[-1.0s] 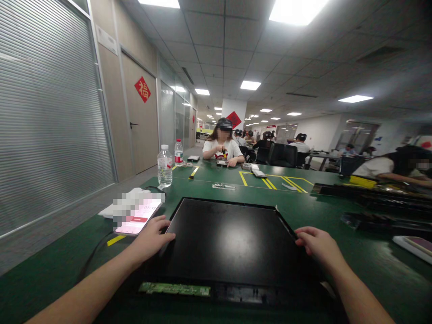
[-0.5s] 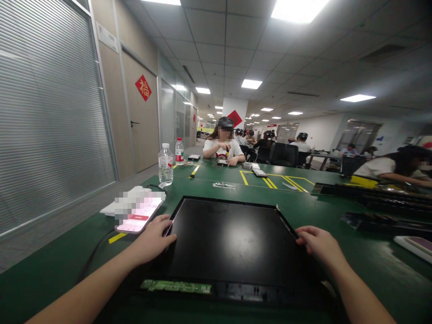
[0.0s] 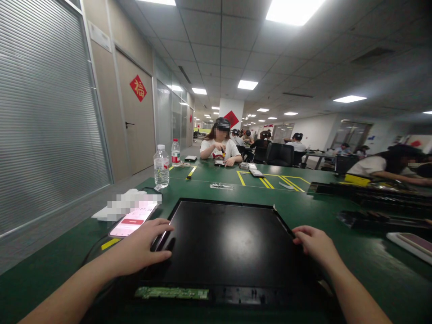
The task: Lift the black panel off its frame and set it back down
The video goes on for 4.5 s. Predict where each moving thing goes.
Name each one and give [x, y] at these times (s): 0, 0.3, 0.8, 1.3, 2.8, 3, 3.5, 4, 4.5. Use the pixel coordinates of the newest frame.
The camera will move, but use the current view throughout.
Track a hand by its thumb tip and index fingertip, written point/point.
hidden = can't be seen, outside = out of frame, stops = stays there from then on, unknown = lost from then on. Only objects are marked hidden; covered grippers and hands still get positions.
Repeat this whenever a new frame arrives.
left hand: [168, 251]/[175, 230] [158, 238]/[171, 227] [151, 243]/[172, 231] [154, 242]/[173, 228] [162, 223]/[165, 211] [165, 224]/[166, 213] [168, 224]/[166, 210] [171, 223]/[173, 215] [167, 224]/[173, 215]

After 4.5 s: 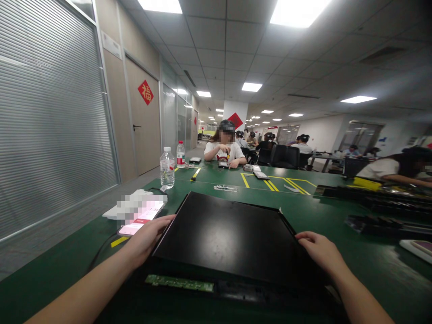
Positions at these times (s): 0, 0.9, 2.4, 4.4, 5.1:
black flat panel: [234, 233] [234, 230] [236, 220] [325, 219] [326, 220]
left hand: [176, 223]/[181, 214] [180, 220]/[183, 208] [173, 214]/[176, 201] [183, 240]/[188, 231] [185, 243]/[190, 234]
right hand: [302, 240]/[296, 239] [301, 239]/[295, 237] [304, 224]/[298, 221] [345, 232]/[356, 237] unknown

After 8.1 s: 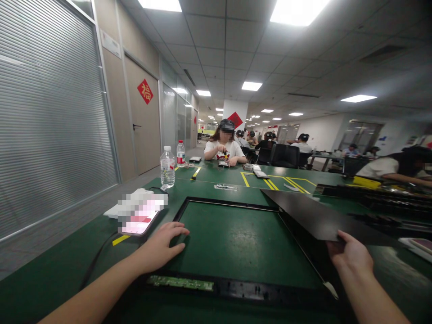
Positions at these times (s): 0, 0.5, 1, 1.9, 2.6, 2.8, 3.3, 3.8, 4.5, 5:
black flat panel: [321, 217] [289, 220] [249, 224] [225, 221] [229, 224] [233, 227] [234, 229] stops
left hand: [185, 243]/[191, 234] [184, 228]/[188, 219] [180, 217]/[187, 208] [170, 205]/[172, 199] [179, 213]/[181, 204] [183, 215]/[183, 207] [186, 217]/[187, 210] [185, 219]/[189, 212] [185, 220]/[186, 210] [185, 220]/[185, 211]

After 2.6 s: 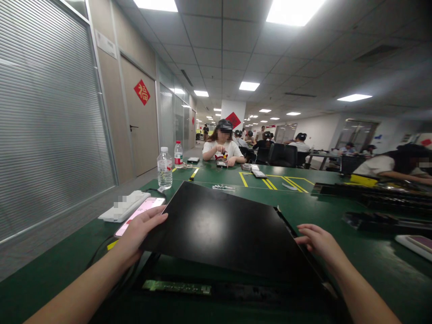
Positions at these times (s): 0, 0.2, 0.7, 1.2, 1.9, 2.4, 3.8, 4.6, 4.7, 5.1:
black flat panel: [224, 227] [228, 230] [229, 232] [230, 233] [230, 233] [230, 234] [230, 239] [230, 235] stops
left hand: [171, 216]/[174, 206] [175, 218]/[177, 210] [179, 220]/[181, 212] [177, 222]/[182, 214] [178, 223]/[180, 212] [178, 223]/[179, 213] [175, 234]/[173, 227] [173, 263]/[188, 240] [171, 266]/[188, 240] [161, 276]/[186, 242]
right hand: [299, 229]/[298, 228] [302, 228]/[300, 228] [301, 232]/[298, 233] [301, 234]/[299, 237] [302, 236]/[299, 239] [303, 237]/[299, 239] [302, 234]/[298, 236] [303, 234]/[297, 234] [301, 234]/[297, 234] [296, 234]/[289, 232]

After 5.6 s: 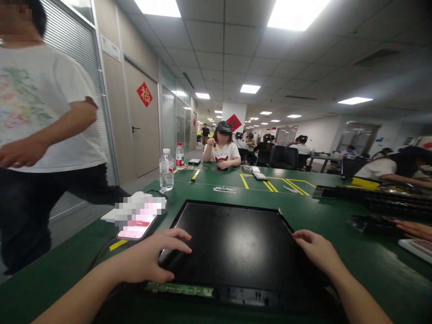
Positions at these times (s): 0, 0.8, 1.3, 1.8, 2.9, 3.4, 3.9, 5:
left hand: [168, 277]/[190, 253] [174, 237]/[178, 224] [164, 236]/[177, 226] [173, 224]/[178, 214] [182, 234]/[180, 220] [181, 229]/[183, 215] [182, 226]/[185, 211] [180, 221]/[182, 204]
right hand: [298, 239]/[293, 238] [305, 239]/[300, 238] [305, 248]/[295, 240] [305, 246]/[297, 241] [303, 246]/[296, 241] [303, 246]/[296, 241] [302, 246]/[296, 241] [299, 234]/[295, 236]

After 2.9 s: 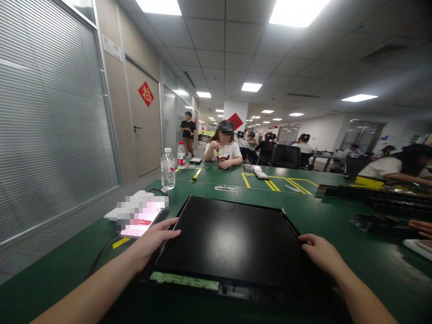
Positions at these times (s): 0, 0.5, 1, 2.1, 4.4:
black flat panel: [236, 235] [236, 233] [236, 232] [235, 228] [333, 222]
left hand: [183, 232]/[182, 219] [183, 227]/[185, 213] [184, 224]/[187, 210] [181, 219]/[184, 202] [185, 244]/[191, 231]
right hand: [305, 245]/[298, 240] [305, 245]/[298, 240] [304, 245]/[298, 240] [301, 233]/[298, 235] [354, 235]/[366, 238]

